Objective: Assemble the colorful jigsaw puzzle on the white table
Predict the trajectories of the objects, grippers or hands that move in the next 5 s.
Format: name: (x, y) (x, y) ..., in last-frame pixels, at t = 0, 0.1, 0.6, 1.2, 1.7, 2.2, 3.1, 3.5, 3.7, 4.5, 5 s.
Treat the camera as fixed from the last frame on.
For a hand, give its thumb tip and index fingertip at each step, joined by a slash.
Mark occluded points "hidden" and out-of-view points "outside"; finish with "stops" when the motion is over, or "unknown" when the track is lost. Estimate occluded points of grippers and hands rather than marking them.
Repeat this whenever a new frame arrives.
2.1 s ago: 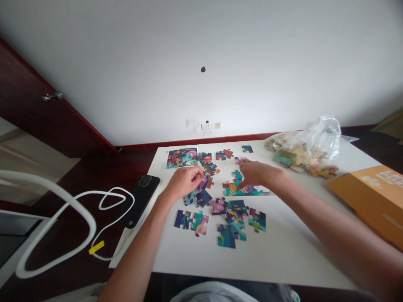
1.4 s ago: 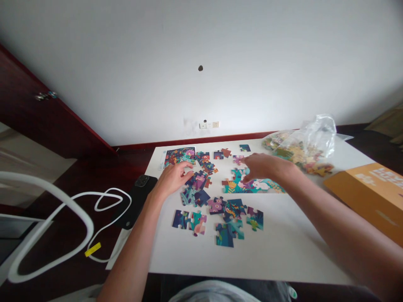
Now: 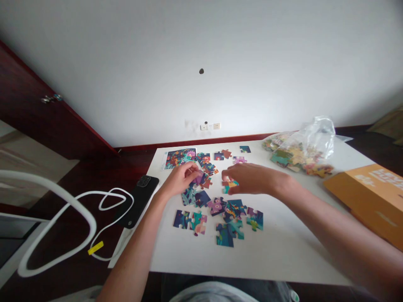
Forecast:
dark blue and red puzzle piece: (205, 158) (205, 158) (205, 158) (205, 158) (205, 158) (205, 158) (205, 158) (205, 158) (205, 158) (201, 158) (212, 144)
purple puzzle piece: (198, 178) (193, 176) hidden hidden (181, 180) stops
left hand: (200, 172)/(199, 174) (196, 168)/(196, 169) (185, 171)/(183, 177) (185, 173)/(187, 175) (173, 178)/(171, 163) (154, 189)/(152, 176) (226, 134)/(228, 126) (194, 150)/(196, 142) (191, 149)/(192, 143) (190, 161)/(194, 159) (196, 155)/(196, 148)
right hand: (230, 192)/(226, 183) (238, 182)/(234, 173) (248, 173)/(245, 164) (248, 173)/(245, 165) (248, 174)/(245, 165) (248, 175)/(244, 168) (246, 181)/(238, 171) (232, 173)/(226, 165) (225, 169)/(219, 160) (202, 161)/(199, 155) (209, 149)/(209, 142)

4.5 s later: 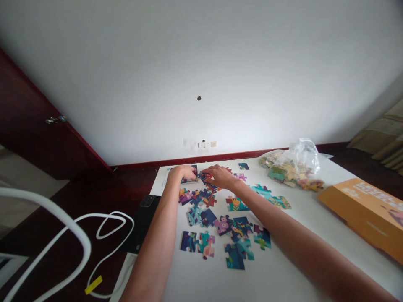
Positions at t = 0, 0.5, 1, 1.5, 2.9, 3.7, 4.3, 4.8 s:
dark blue and red puzzle piece: (205, 175) (214, 162) (220, 169) (221, 171) (229, 177) stops
light blue patterned puzzle piece: (193, 216) (193, 216) (193, 216) (193, 216) (193, 216) (193, 216) (192, 218) (203, 193)
left hand: (194, 179)/(197, 176) (199, 173)/(199, 166) (205, 178)/(207, 172) (201, 172)/(205, 167) (185, 167)/(186, 168) stops
right hand: (205, 179)/(202, 172) (211, 166)/(211, 160) (219, 173)/(218, 169) (226, 178)/(218, 172) (200, 200)/(191, 191) (205, 184)/(201, 177) (199, 222)/(188, 216) (211, 197)/(198, 189)

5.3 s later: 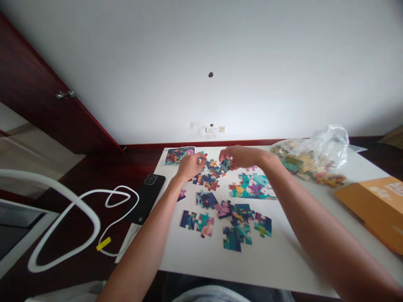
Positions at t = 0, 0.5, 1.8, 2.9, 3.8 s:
light blue patterned puzzle piece: (225, 164) (216, 166) hidden hidden (213, 169)
left hand: (204, 161)/(206, 162) (203, 159)/(203, 160) (196, 153)/(197, 155) (196, 153)/(197, 155) (218, 170)/(218, 172)
right hand: (233, 169)/(221, 162) (220, 177)/(216, 169) (197, 207)/(198, 194) (187, 212)/(184, 196) (235, 172)/(231, 168)

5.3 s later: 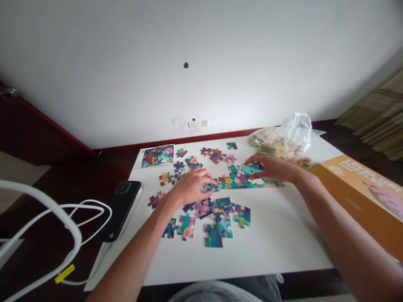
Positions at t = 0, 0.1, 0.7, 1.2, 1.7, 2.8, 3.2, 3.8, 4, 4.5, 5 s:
light blue leafy puzzle piece: hidden hidden hidden (179, 177) (180, 180) (202, 183) stops
left hand: (212, 192)/(218, 187) (212, 191)/(218, 186) (212, 188)/(219, 185) (183, 182)/(186, 169) (181, 187)/(183, 178) (205, 191)/(206, 181) (205, 189)/(208, 183) (206, 191)/(210, 179) (207, 193)/(210, 181) (208, 192)/(206, 187) (205, 187)/(205, 186)

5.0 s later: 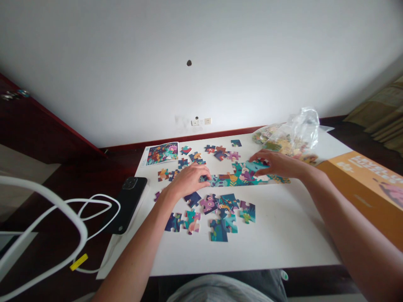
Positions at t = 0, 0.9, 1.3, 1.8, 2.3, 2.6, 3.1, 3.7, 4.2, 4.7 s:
dark blue and red puzzle piece: (220, 155) (220, 155) (220, 155) (220, 155) (220, 155) (220, 155) (219, 155) (221, 153) (224, 140) hidden
left hand: (210, 184)/(210, 182) (209, 186)/(209, 184) (209, 186)/(209, 183) (208, 179)/(210, 177) (189, 161)/(193, 154) (185, 160)/(189, 153) (196, 168)/(198, 156) (197, 168)/(198, 158) (195, 165)/(195, 156) (193, 163)/(193, 154)
right hand: (254, 173)/(250, 163) (252, 175)/(248, 164) (250, 174)/(245, 164) (249, 174)/(246, 164) (245, 160)/(244, 156) (237, 159)/(236, 153) (217, 159)/(217, 150) (223, 157)/(217, 152) (223, 143)/(222, 140) (219, 153)/(217, 152)

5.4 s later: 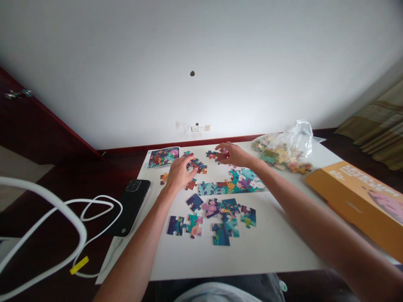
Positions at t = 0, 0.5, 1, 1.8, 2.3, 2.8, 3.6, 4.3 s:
reddish brown puzzle piece: (222, 156) (223, 154) (224, 159) (226, 174) (225, 159) hidden hidden (231, 156)
left hand: (196, 167)/(196, 158) (193, 165)/(191, 152) (194, 165)/(192, 152) (194, 166)/(193, 153) (193, 164)/(190, 150) (196, 165)/(193, 150) (188, 159)/(191, 152) (183, 156)/(185, 152)
right hand: (222, 160)/(216, 150) (223, 156)/(218, 155) (222, 155)/(218, 158) (227, 170)/(220, 171) (227, 155)/(222, 155) (220, 156)/(216, 155) (220, 160)/(214, 161) (193, 189)/(192, 191)

